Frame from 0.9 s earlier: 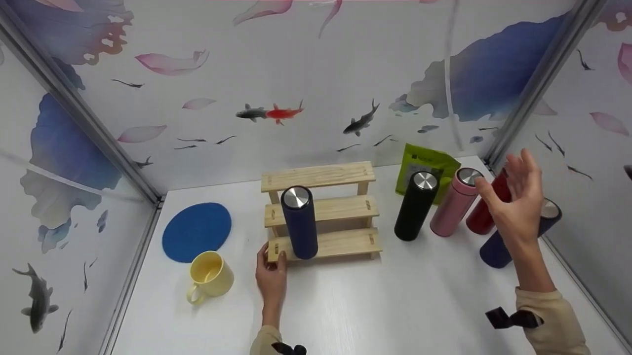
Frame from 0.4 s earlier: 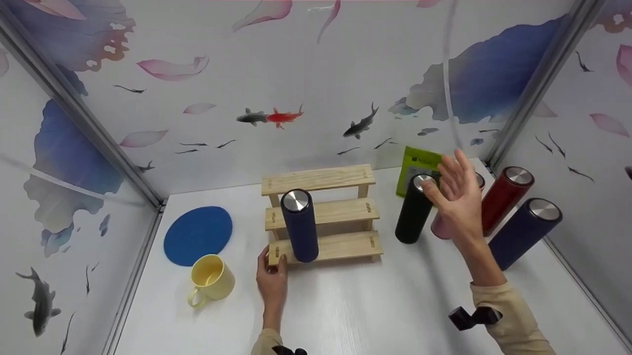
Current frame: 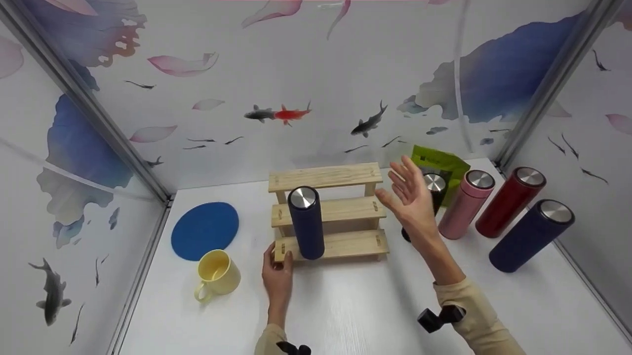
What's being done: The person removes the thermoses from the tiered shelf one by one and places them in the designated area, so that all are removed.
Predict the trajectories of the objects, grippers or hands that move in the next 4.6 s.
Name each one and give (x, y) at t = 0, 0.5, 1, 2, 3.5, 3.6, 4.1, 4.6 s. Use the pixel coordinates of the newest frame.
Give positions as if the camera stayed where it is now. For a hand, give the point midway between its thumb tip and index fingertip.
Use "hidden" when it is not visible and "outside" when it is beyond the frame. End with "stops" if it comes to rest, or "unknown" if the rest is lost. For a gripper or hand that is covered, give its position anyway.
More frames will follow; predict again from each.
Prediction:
dark blue thermos with silver lid: (307, 224) (307, 224) (306, 224) (317, 228) (381, 226) (385, 227) (408, 232) (430, 235)
right hand: (394, 175) (335, 187) (310, 200) (321, 214) (394, 208) (399, 207) (421, 208) (447, 209)

